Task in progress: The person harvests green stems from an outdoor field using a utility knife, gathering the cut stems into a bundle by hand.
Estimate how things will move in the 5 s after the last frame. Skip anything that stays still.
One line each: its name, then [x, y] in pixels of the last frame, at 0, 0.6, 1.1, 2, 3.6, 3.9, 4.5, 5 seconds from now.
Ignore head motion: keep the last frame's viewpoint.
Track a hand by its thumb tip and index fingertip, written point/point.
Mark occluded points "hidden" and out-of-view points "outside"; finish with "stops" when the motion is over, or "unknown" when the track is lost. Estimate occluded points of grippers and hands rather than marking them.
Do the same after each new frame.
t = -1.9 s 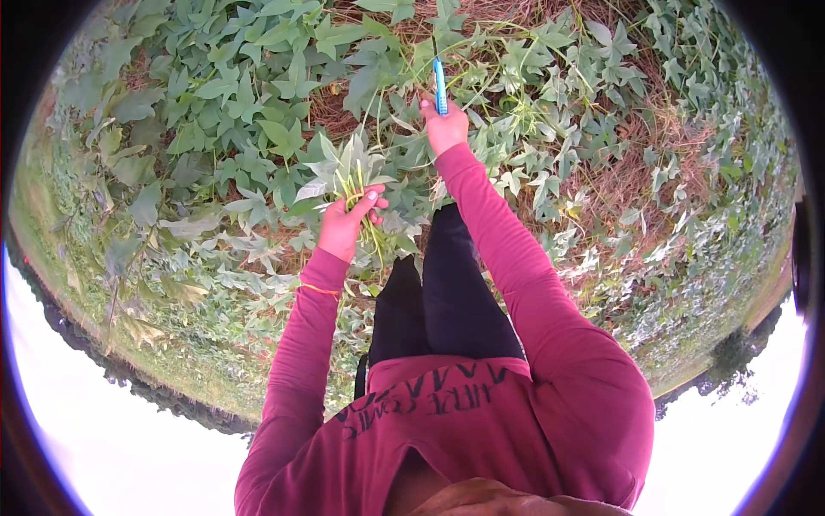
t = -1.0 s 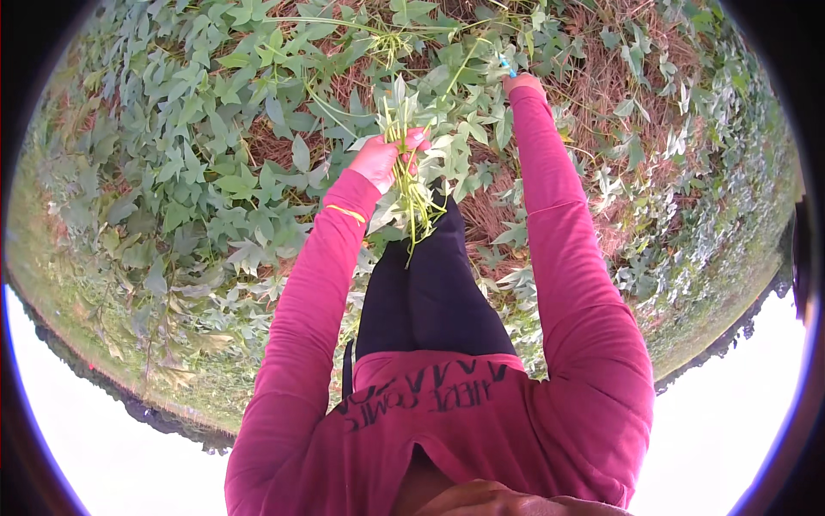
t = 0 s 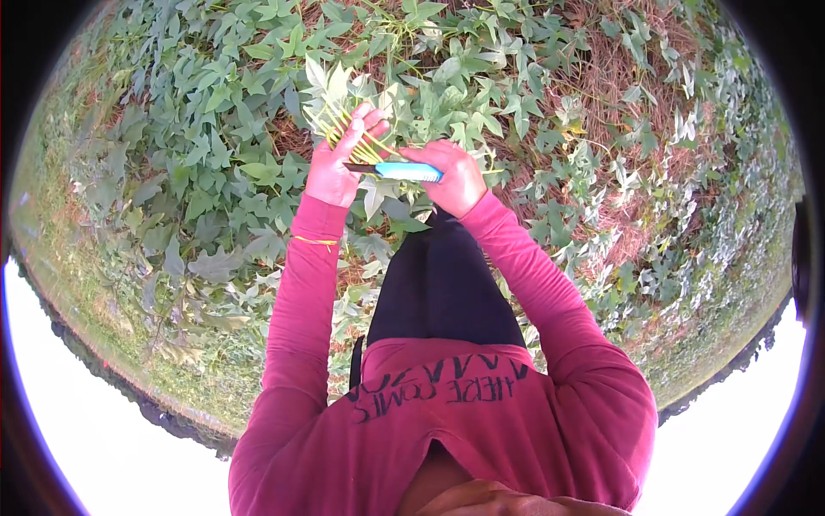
blue utility knife: [401, 170] [361, 88] [341, 121] [313, 47] [213, 393] [212, 334] [509, 93] [525, 96]
bundle of leafy green stems: [361, 137] [314, 161] [331, 140] [286, 179] [290, 378] [313, 371] [359, 329] [379, 335]
left hand: [352, 124]/[362, 111] [315, 140]/[321, 134] [328, 107]/[333, 107] [283, 152]/[300, 141] [298, 387]/[290, 361] [310, 368]/[304, 352] [344, 326]/[350, 310] [361, 320]/[368, 316]
right hand: [422, 168]/[407, 148] [373, 98]/[374, 87] [352, 133]/[356, 130] [325, 61]/[337, 60] [228, 405]/[213, 386] [228, 346]/[226, 329] [513, 110]/[534, 86] [542, 112]/[552, 94]

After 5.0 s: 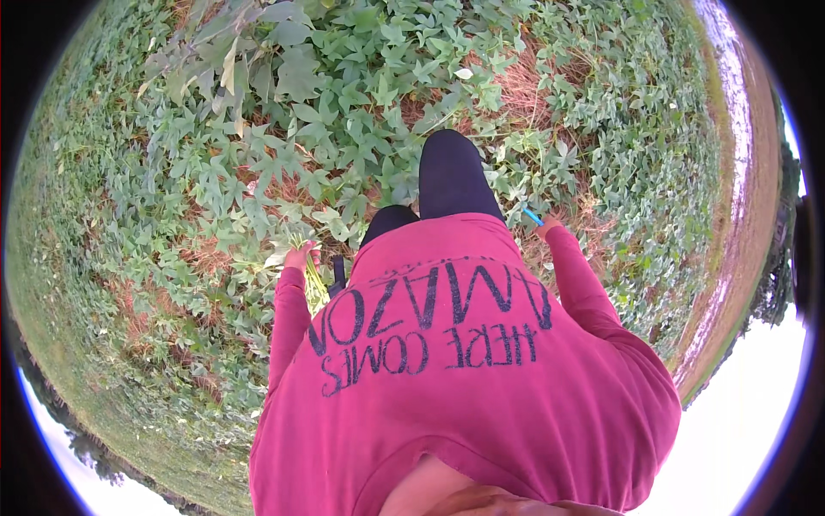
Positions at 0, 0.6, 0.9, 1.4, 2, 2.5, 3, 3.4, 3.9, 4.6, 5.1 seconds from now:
blue utility knife: [532, 217] [499, 120] [366, 51] outside [447, 93] [457, 48] [410, 82] [408, 40] [461, 75] [467, 66] [407, 102]
bundle of leafy green stems: [308, 264] [313, 209] [342, 175] [353, 123] [403, 86] [399, 92] [364, 88] [336, 90] [444, 77] [439, 97] [369, 106]
left hand: [310, 240]/[314, 243] [329, 207]/[328, 208] [356, 170]/[357, 175] [367, 116]/[370, 120] [417, 80]/[418, 80] [413, 91]/[411, 89] [365, 72]/[365, 68] [354, 86]/[351, 85] [461, 70]/[455, 73] [460, 102]/[454, 102] [361, 79]/[378, 87]
right hand: [534, 228]/[541, 226] [492, 135]/[499, 131] [386, 51]/[378, 46] [414, 8]/[411, 2] [446, 83]/[443, 74] [451, 63]/[460, 65] [408, 96]/[399, 100] [427, 41]/[426, 36] [465, 70]/[469, 76] [461, 69]/[463, 74] [398, 116]/[394, 113]

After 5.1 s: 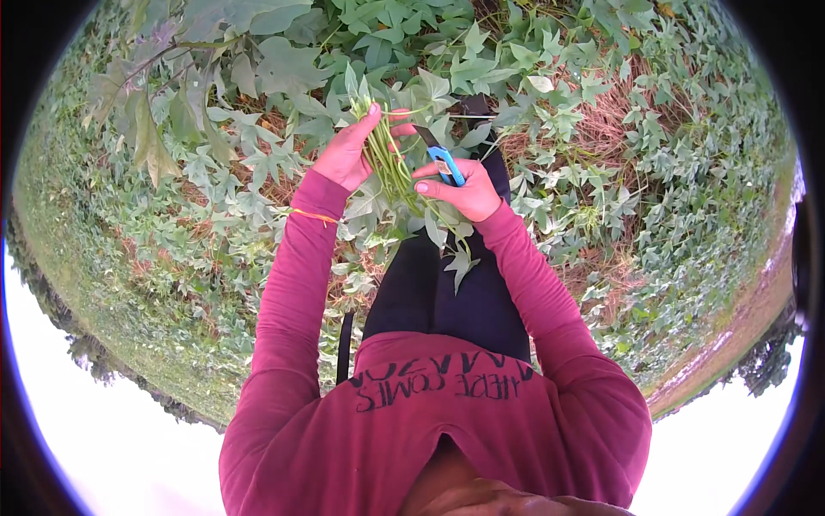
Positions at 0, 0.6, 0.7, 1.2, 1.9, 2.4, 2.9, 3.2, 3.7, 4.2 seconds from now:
blue utility knife: [442, 161] [352, 46] [336, 47] [416, 118] [437, 53] [369, 119] [276, 45] [233, 17] outside outside
bundle of leafy green stems: [384, 151] [315, 233] [355, 215] [406, 101] [377, 147] [339, 128] [341, 200] [347, 198] [386, 187] [347, 190]
left hand: [376, 106]/[406, 113] [340, 223]/[343, 212] [363, 210]/[368, 203] [412, 90]/[403, 88] [395, 137]/[398, 136] [341, 113]/[342, 95] [360, 188]/[364, 170] [370, 192]/[378, 177] [401, 199]/[407, 180] [352, 172]/[354, 158]
right hand: [422, 188]/[419, 175] [343, 62]/[343, 56] [321, 63]/[324, 63] [407, 134]/[405, 122] [427, 59]/[419, 68] [375, 119]/[377, 105] outside outside [215, 2]/outside [459, 3]/outside

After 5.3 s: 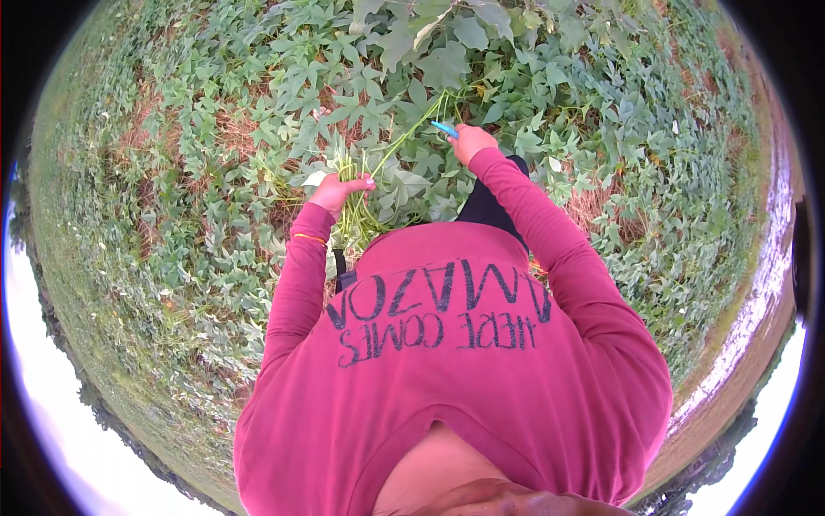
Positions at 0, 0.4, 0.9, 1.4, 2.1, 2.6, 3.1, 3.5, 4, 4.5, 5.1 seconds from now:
blue utility knife: [445, 129] [447, 128] [453, 98] [423, 144] [427, 124] [481, 89] [442, 79] [471, 141] [527, 171] [468, 82] [480, 102]
bundle of leafy green stems: [352, 191] [335, 204] [331, 208] [331, 207] [341, 174] [370, 150] [362, 138] [451, 123] [519, 138] [357, 93] [347, 220]
left hand: [370, 182]/[370, 177] [354, 204]/[354, 194] [344, 220]/[342, 212] [345, 201]/[348, 190] [356, 174]/[356, 155] [398, 163]/[399, 141] [357, 120]/[352, 91] [466, 114]/[470, 89] [523, 132]/[529, 110] [368, 94]/[360, 58] [360, 218]/[361, 204]
right hand: [451, 139]/[460, 137] [438, 150]/[449, 151] [434, 124]/[435, 125] [420, 154]/[440, 158] [414, 147]/[412, 152] [449, 96]/[441, 91] [451, 99]/[444, 75] [482, 159]/[485, 141] [524, 185]/[539, 160] [416, 112]/[417, 88] [460, 121]/[457, 109]

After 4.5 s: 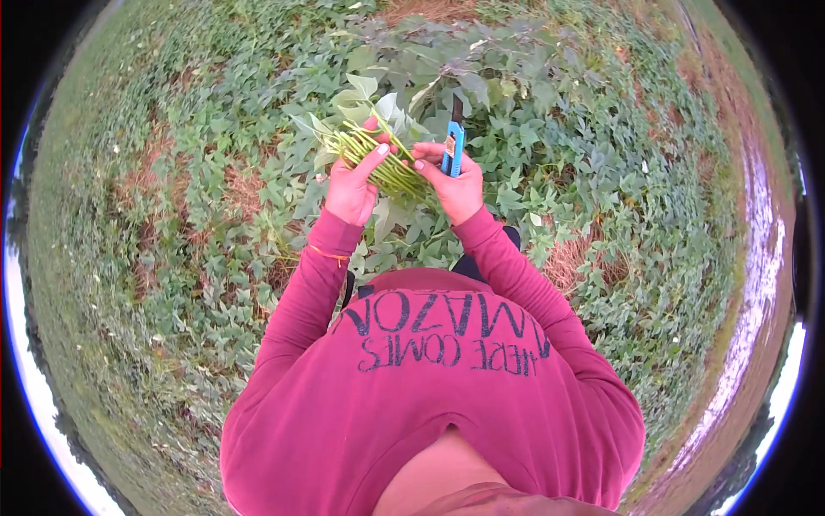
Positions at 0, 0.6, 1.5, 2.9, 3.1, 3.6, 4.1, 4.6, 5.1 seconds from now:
blue utility knife: [454, 142] [463, 167] [461, 195] [382, 80] [338, 164] [397, 268] [455, 216] [406, 221] [406, 221]
bundle of leafy green stems: [370, 152] [351, 276] [393, 228] [387, 293] [355, 307] [412, 233] [397, 248] [380, 262] [356, 228]
left hand: [379, 152]/[372, 125] [363, 274]/[363, 262] [409, 217]/[407, 216] [392, 301]/[396, 300] [360, 296]/[364, 295] [424, 225]/[424, 229] [410, 244]/[408, 245] [399, 274]/[392, 269] [363, 218]/[364, 208]
right hand: [416, 167]/[416, 149] [447, 186]/[444, 175] [452, 202]/[460, 210] [366, 103]/[371, 94] [350, 172]/[350, 170] [402, 272]/[395, 266] [455, 217]/[471, 222] [393, 235]/[393, 232] [401, 236]/[393, 219]

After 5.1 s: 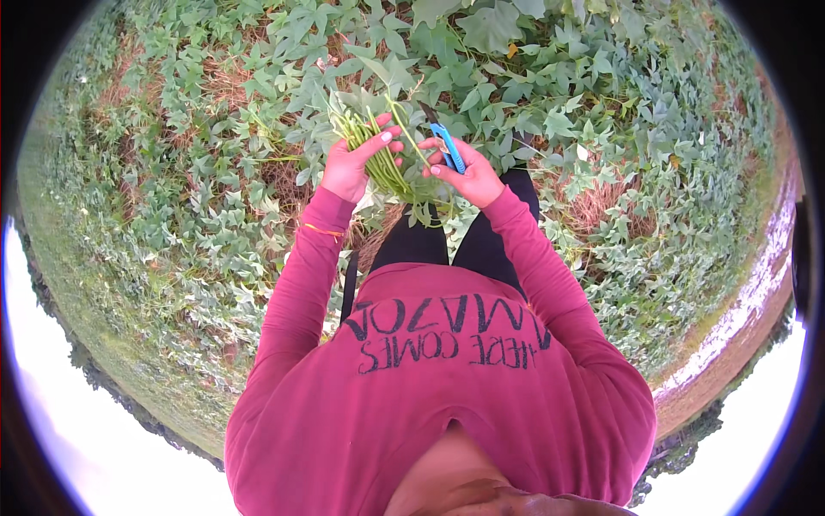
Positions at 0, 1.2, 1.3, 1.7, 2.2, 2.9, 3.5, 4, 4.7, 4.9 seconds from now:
blue utility knife: [447, 147] [530, 358] [510, 379] [388, 350] [382, 334] [461, 345] [546, 386] [537, 375] [646, 357] [632, 363]
bundle of leafy green stems: [373, 147] [551, 349] [533, 369] [593, 337] [592, 283] [569, 205] [573, 256] [573, 300] [602, 363] [609, 301]
left hand: [385, 135]/[387, 117] [559, 358]/[568, 345] [550, 378]/[555, 367] [567, 340]/[574, 333] [599, 292]/[600, 285] [563, 213]/[566, 198] [548, 281]/[548, 272] [574, 306]/[573, 298] [606, 371]/[608, 361] [591, 319]/[594, 308]
right hand: [437, 167]/[428, 140] [511, 359]/[524, 354] [499, 378]/[509, 376] [377, 351]/[379, 349] [381, 332]/[378, 333] [458, 346]/[451, 346] [541, 386]/[535, 383] [538, 375]/[531, 372] [640, 366]/[645, 355] [629, 356]/[630, 351]

